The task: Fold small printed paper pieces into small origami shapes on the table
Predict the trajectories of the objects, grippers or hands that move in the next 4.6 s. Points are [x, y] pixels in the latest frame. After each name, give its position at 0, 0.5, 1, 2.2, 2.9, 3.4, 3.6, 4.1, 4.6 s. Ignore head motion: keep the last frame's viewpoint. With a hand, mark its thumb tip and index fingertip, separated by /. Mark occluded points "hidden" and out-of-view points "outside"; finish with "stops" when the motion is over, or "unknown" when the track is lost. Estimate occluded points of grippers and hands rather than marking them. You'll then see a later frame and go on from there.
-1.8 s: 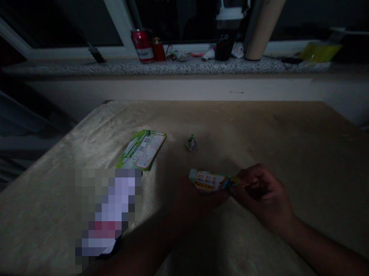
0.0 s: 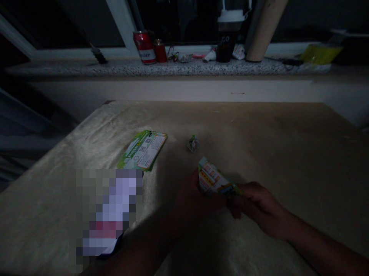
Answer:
triangular folded printed paper: [213, 179] [231, 225] [232, 199] [218, 182] [217, 181] stops
left hand: [230, 199]/[217, 183] [231, 261]/[243, 216] [219, 197]/[212, 175] [208, 193]/[211, 190] [207, 193]/[210, 192] [206, 185]/[207, 185] [207, 184]/[208, 185] [207, 181]/[206, 184] [205, 180]/[205, 183]
right hand: [235, 201]/[236, 218] [235, 195]/[231, 196] [245, 184]/[245, 193] [233, 191]/[226, 185] [231, 190]/[226, 190] [229, 183]/[227, 185] [228, 181]/[227, 184] stops

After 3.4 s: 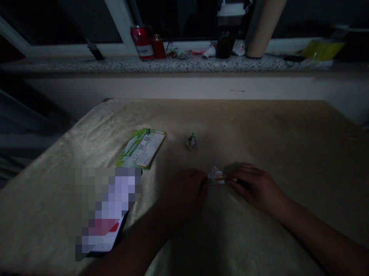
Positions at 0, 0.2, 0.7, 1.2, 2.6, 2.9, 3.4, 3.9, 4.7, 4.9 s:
left hand: [205, 183]/[206, 184] [206, 182]/[207, 183] [206, 179]/[205, 182] [205, 178]/[205, 181] [204, 183]/[214, 175] [203, 185]/[216, 176] [204, 185]/[217, 178] [204, 184]/[216, 179] [213, 181]/[209, 175] [212, 181]/[207, 180]
right hand: [229, 181]/[226, 183] [228, 179]/[227, 182] [228, 177]/[227, 180] [227, 176]/[227, 181] [228, 177]/[227, 181] [227, 177]/[226, 181] [221, 177]/[226, 179] [220, 178]/[224, 179] [221, 180]/[223, 176] [221, 180]/[222, 175]

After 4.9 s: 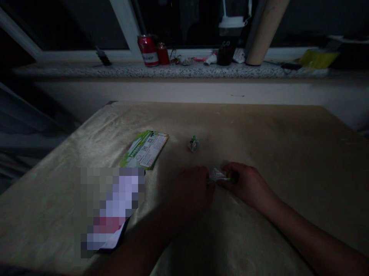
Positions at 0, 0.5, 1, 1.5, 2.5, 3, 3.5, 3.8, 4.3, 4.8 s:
triangular folded printed paper: [217, 176] [217, 175] [217, 176] [216, 177] [218, 178] [216, 178] [226, 174] [230, 171] [227, 177] [233, 172]
left hand: [213, 182]/[208, 181] [214, 181]/[206, 183] [205, 182]/[204, 174] [204, 182]/[204, 175] [205, 182]/[204, 175] [205, 183]/[206, 175] [210, 180]/[209, 171] [218, 182]/[214, 178] [225, 186]/[222, 187] [217, 182]/[216, 185]
right hand: [221, 181]/[222, 177] [221, 181]/[222, 177] [222, 182]/[224, 180] [224, 181]/[224, 177] [234, 180]/[236, 178] [228, 179]/[226, 174] [228, 178]/[231, 171] [230, 177]/[236, 169] [227, 184]/[232, 174] [232, 179]/[241, 170]

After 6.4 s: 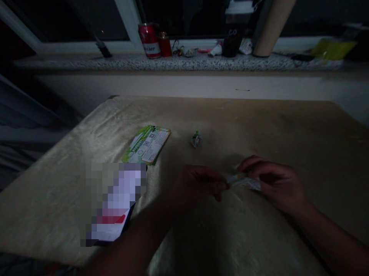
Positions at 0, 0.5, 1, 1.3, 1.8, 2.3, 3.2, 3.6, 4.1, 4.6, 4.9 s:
triangular folded printed paper: [243, 182] [244, 178] [249, 174] [253, 173] [254, 174] [253, 175] [237, 189] [232, 202] [230, 208] [230, 216] [230, 217]
left hand: [228, 188]/[226, 185] [227, 188]/[215, 180] [231, 186]/[220, 182] [235, 186]/[230, 193] [236, 190]/[232, 202] [233, 188]/[231, 199] [231, 180]/[231, 185] [231, 188]/[227, 194] [239, 190]/[238, 202] [241, 200]/[236, 208] [242, 200]/[234, 209]
right hand: [247, 181]/[248, 181] [248, 175]/[253, 156] [229, 188]/[232, 194] [236, 186]/[240, 195] [237, 187]/[242, 199] [233, 186]/[240, 196] [224, 207]/[237, 211] [238, 187]/[243, 200] [243, 190]/[239, 201] [243, 202]/[245, 212] [242, 204]/[247, 216]

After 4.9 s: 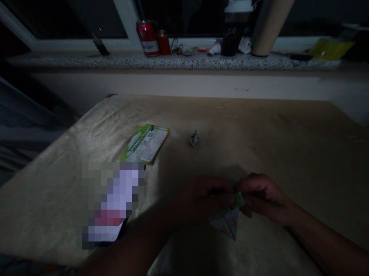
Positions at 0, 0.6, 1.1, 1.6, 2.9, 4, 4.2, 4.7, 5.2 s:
triangular folded printed paper: [228, 216] [229, 215] [231, 216] [229, 215] [237, 216] [232, 212] [232, 217] [232, 212] [228, 207]
right hand: [240, 203]/[246, 215] [235, 201]/[246, 212] [238, 202]/[252, 209] [235, 194]/[248, 209] [238, 191]/[255, 207] [237, 196]/[252, 207] [237, 204]/[254, 212] [235, 192]/[251, 207] [234, 195]/[249, 206]

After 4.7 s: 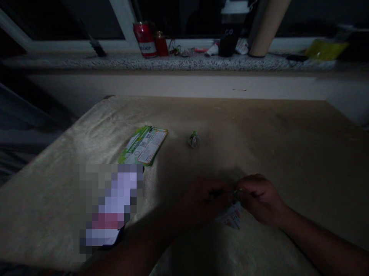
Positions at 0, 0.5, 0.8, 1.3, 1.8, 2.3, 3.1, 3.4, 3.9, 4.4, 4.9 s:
triangular folded printed paper: [231, 212] [227, 207] [228, 205] [223, 202] [223, 185] [225, 176] [225, 175] [227, 170] [223, 171] [218, 171] [218, 173]
left hand: [237, 197]/[229, 209] [233, 197]/[227, 206] [234, 190]/[226, 201] [231, 188]/[224, 199] [219, 179]/[219, 189] [211, 172]/[214, 180] [211, 172]/[213, 182] [212, 173]/[216, 166] [208, 167]/[212, 166] [209, 172]/[212, 165] [210, 176]/[214, 166]
right hand: [234, 192]/[250, 207] [233, 196]/[248, 206] [230, 186]/[245, 199] [227, 184]/[241, 199] [236, 176]/[242, 196] [243, 170]/[245, 190] [243, 170]/[244, 191] [243, 168]/[239, 182] [235, 177]/[228, 174] stops

